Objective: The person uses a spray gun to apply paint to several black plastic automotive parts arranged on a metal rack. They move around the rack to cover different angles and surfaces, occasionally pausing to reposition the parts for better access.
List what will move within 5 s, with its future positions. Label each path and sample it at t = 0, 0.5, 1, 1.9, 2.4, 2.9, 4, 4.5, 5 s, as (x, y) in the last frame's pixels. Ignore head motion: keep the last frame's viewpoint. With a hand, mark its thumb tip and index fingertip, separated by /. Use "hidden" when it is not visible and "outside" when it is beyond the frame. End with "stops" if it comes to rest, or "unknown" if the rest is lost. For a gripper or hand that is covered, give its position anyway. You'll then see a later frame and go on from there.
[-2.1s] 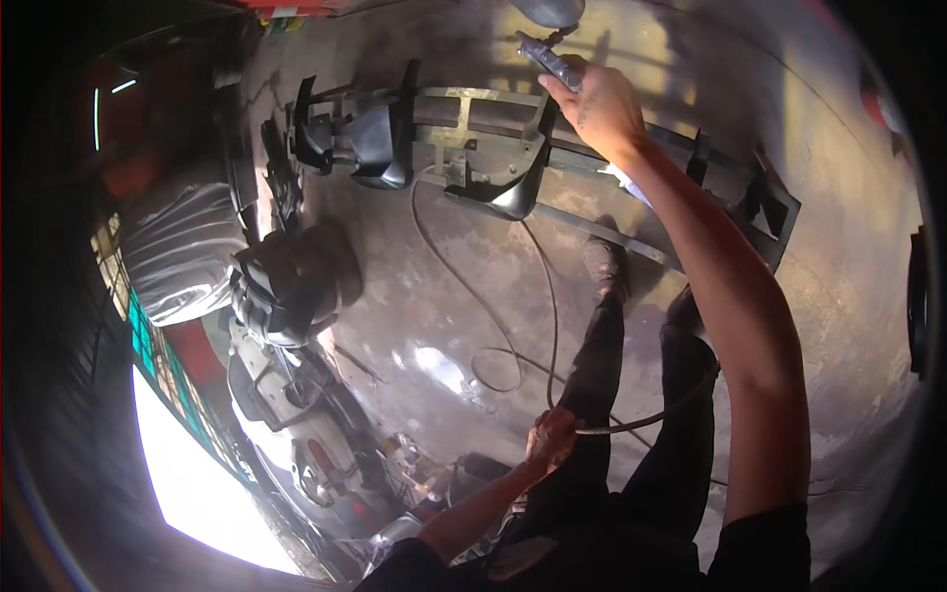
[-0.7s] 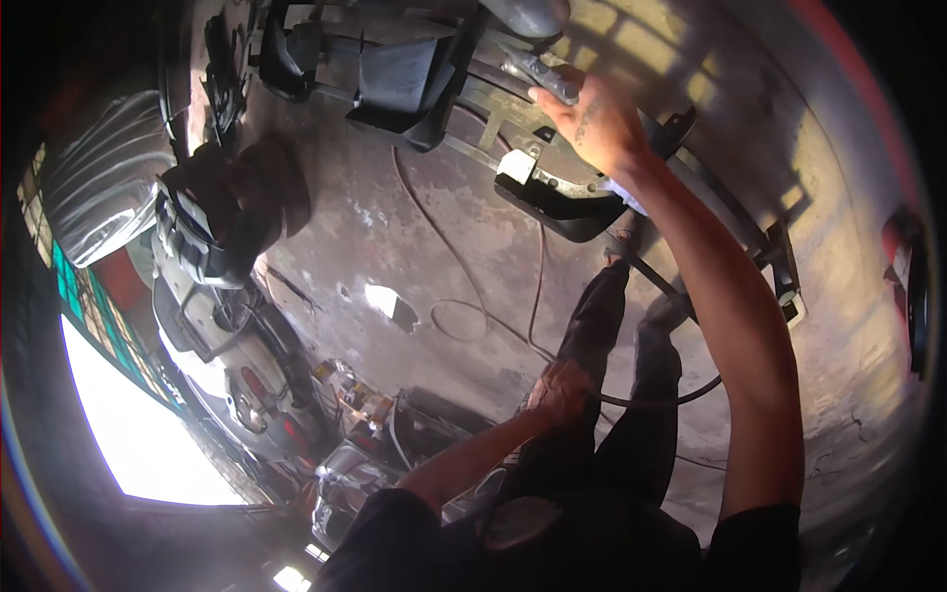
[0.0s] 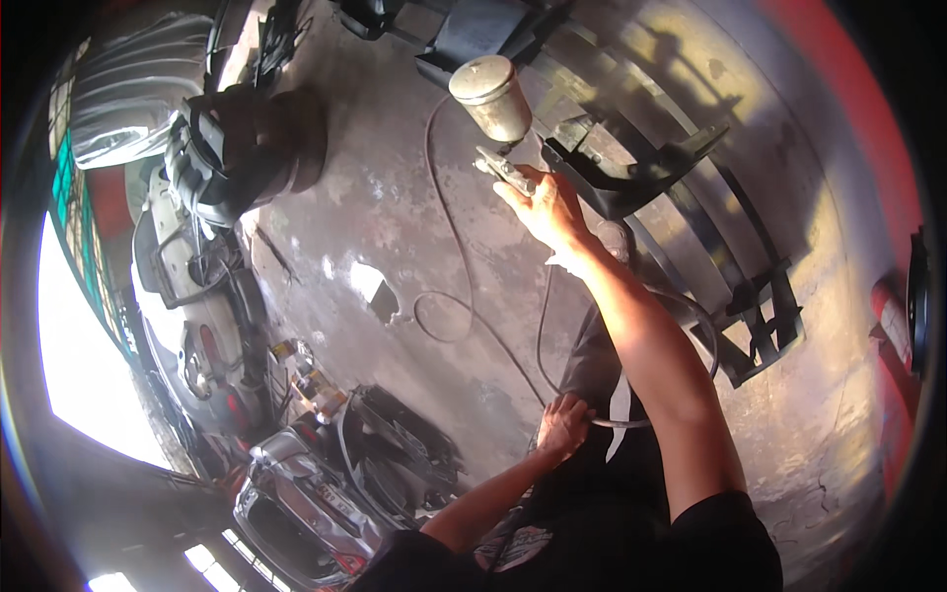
metal spray gun with paint cup: (500, 136) (521, 82) (403, 13) outside (353, 48) (471, 130) (370, 116) (321, 77) (324, 86)
long air hose: (621, 425) (521, 411) (448, 303) (426, 271) (430, 289) (429, 328) (318, 297) (284, 256) (281, 266)
left hand: (589, 415)/(581, 412) (489, 378)/(484, 378) (468, 336)/(466, 318) (462, 323)/(463, 302) (459, 319)/(461, 306) (453, 331)/(455, 317) (329, 280)/(330, 274) (314, 249)/(314, 246) (315, 248)/(317, 244)
right hand: (499, 187)/(509, 176) (489, 132)/(505, 124) (386, 51)/(402, 52) (368, 15)/(391, 8) (349, 82)/(365, 75) (428, 162)/(453, 159) (355, 143)/(371, 139) (314, 97)/(326, 95) (324, 100)/(337, 104)

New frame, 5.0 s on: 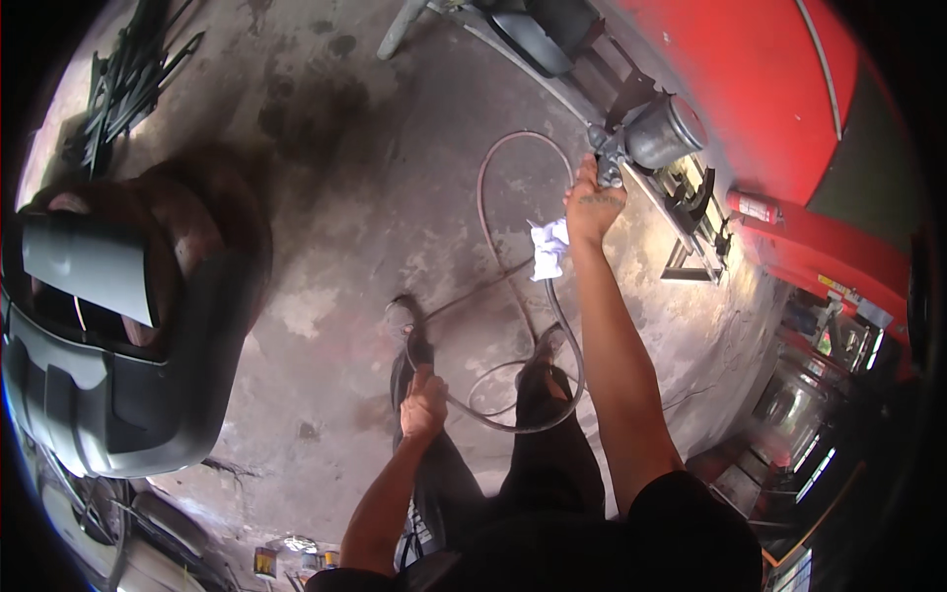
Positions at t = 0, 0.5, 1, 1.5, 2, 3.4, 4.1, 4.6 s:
metal spray gun with paint cup: (630, 145) outside (616, 95) (672, 232) (686, 239) (713, 292) (607, 82) (616, 181)
long air hose: (511, 429) (499, 393) (493, 422) (510, 441) (532, 421) (491, 303) (484, 343) (418, 432)
left hand: (442, 391)/(440, 385) (439, 392)/(435, 381) (435, 400)/(432, 391) (439, 414)/(435, 400) (447, 403)/(440, 393) (377, 275)/(386, 259) (398, 329)/(393, 321) (322, 341)/(324, 327)
right hand: (580, 154)/(576, 161) (510, 7)/(515, 33) (566, 105)/(564, 118) (641, 237)/(638, 241) (665, 248)/(662, 251) (688, 265)/(679, 278) (576, 93)/(575, 97) (564, 177)/(560, 180)

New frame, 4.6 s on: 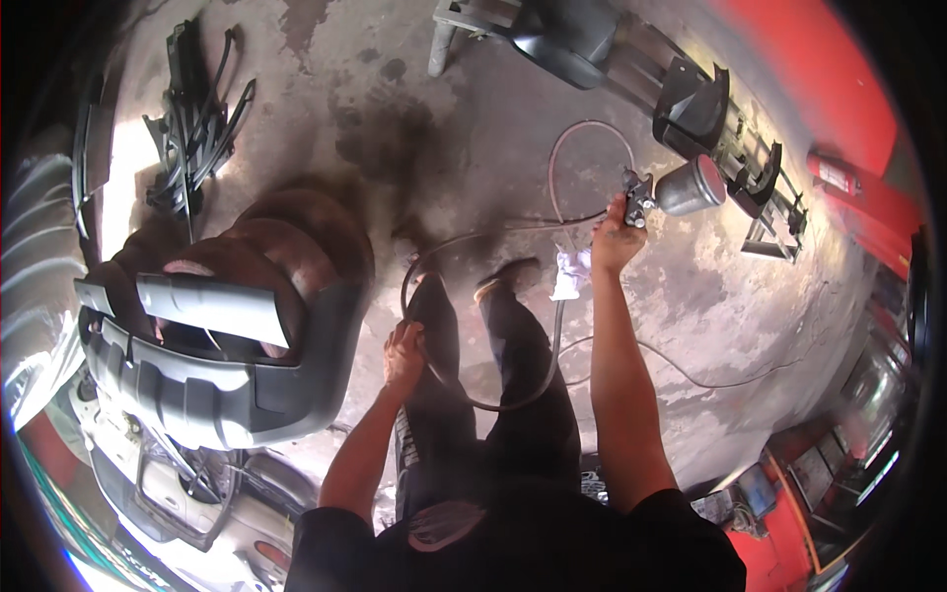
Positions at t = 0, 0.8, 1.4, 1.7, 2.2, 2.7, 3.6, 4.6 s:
metal spray gun with paint cup: (660, 195) (609, 84) outside outside outside outside outside outside
long air hose: (488, 407) (330, 347) (190, 138) outside outside outside hidden hidden
left hand: (422, 336)/(423, 325) (293, 225)/(297, 211) (247, 84)/(262, 77) outside outside outside outside outside
right hand: (611, 195)/(609, 196) (553, 72)/(561, 85) outside outside outside outside outside outside

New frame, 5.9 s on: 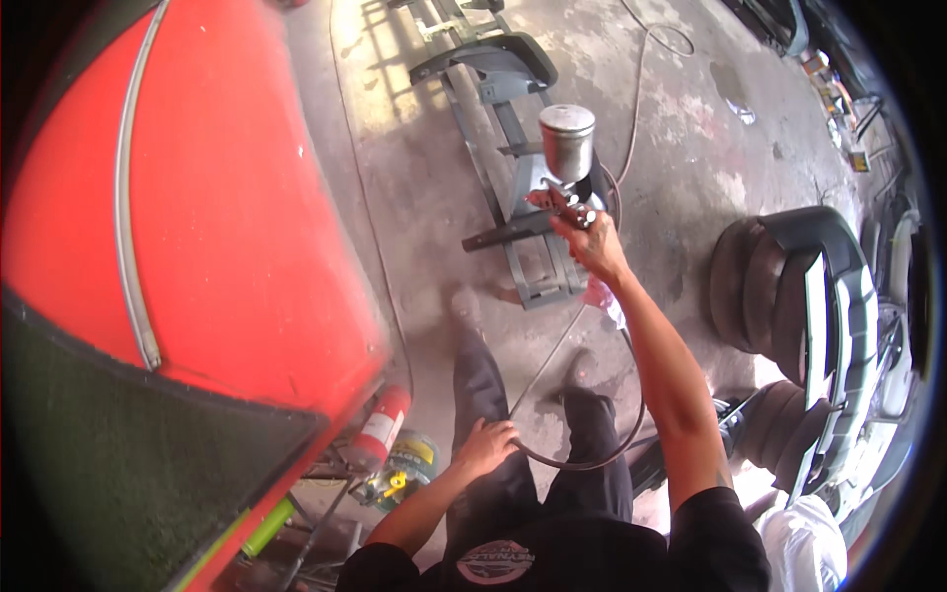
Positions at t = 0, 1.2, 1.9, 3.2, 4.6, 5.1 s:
metal spray gun with paint cup: (565, 175) (456, 47) (439, 57) (621, 143) (638, 285) (568, 291)
long air hose: (574, 466) (488, 319) (480, 329) (487, 434) (545, 494) (545, 485)
left hand: (514, 445)/(514, 433) (473, 388)/(474, 382) (472, 389)/(473, 384) (464, 400)/(472, 394) (477, 466)/(489, 456) (495, 466)/(502, 455)
right hand: (556, 217)/(559, 213) (445, 72)/(460, 74) (430, 82)/(444, 81) (584, 167)/(600, 180) (615, 304)/(619, 299) (561, 335)/(564, 321)

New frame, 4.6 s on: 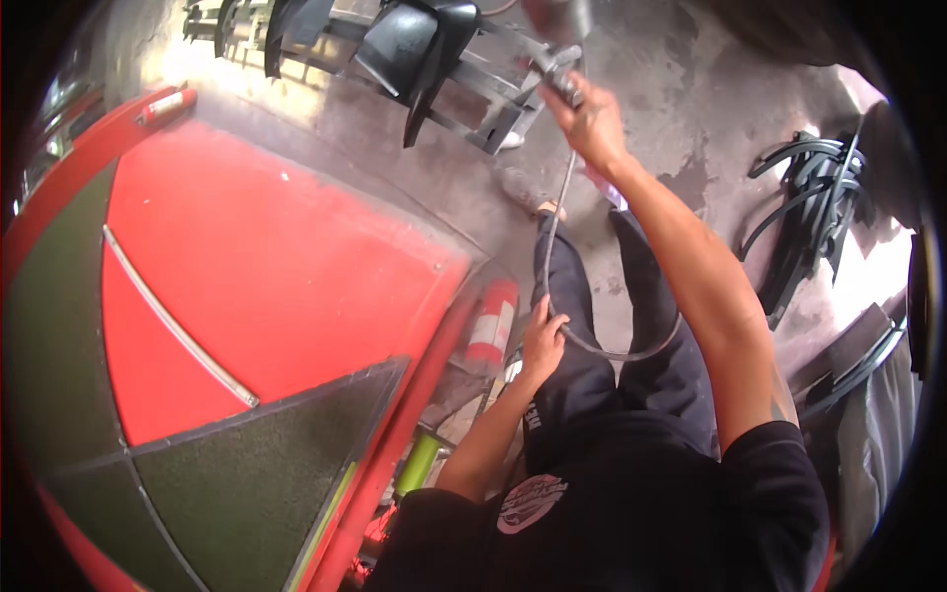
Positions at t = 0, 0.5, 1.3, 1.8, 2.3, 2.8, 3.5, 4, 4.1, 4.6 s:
metal spray gun with paint cup: (553, 52) (482, 121) outside outside outside outside outside outside outside outside
long air hose: (614, 357) (620, 341) (729, 128) (791, 81) (780, 102) (743, 9) hidden hidden hidden hidden
left hand: (558, 340)/(563, 324) (578, 331)/(580, 315) (675, 228)/(664, 218) (751, 182)/(740, 171) (737, 203)/(726, 195) (729, 138)/(716, 131) outside outside outside outside
right hand: (540, 93)/(552, 82) (512, 168)/(510, 151) outside outside outside outside outside outside outside outside

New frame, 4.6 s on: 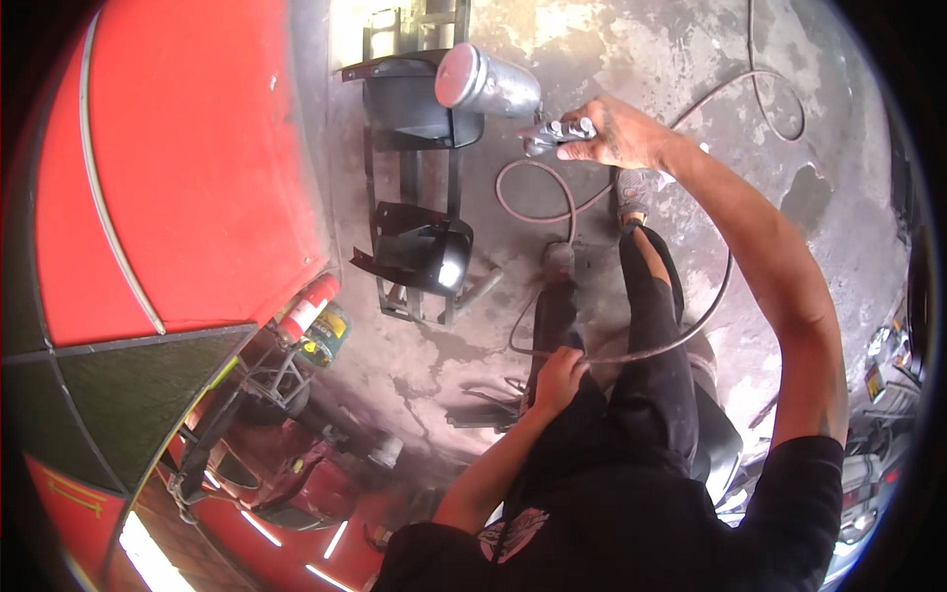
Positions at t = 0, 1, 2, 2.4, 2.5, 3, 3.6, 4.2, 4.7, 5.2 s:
metal spray gun with paint cup: (527, 115) (540, 156) (566, 6) (526, 5) outside outside outside (320, 21) (297, 9) outside
long air hose: (644, 354) (601, 419) (604, 354) (659, 330) (667, 318) (704, 275) (687, 115) outside outside outside
left hand: (584, 364)/(579, 357) (554, 391)/(546, 391) (566, 358)/(554, 351) (594, 369)/(581, 365) (603, 364)/(589, 359) (612, 331)/(603, 322) (650, 269)/(644, 277) (778, 168)/(775, 175) (776, 7)/(781, 27) unknown
right hand: (557, 137)/(561, 115) (533, 203)/(543, 190) (562, 60)/(576, 46) (548, 25)/(551, 18) outside outside outside (347, 6)/(349, 5) (306, 5)/(313, 4) outside

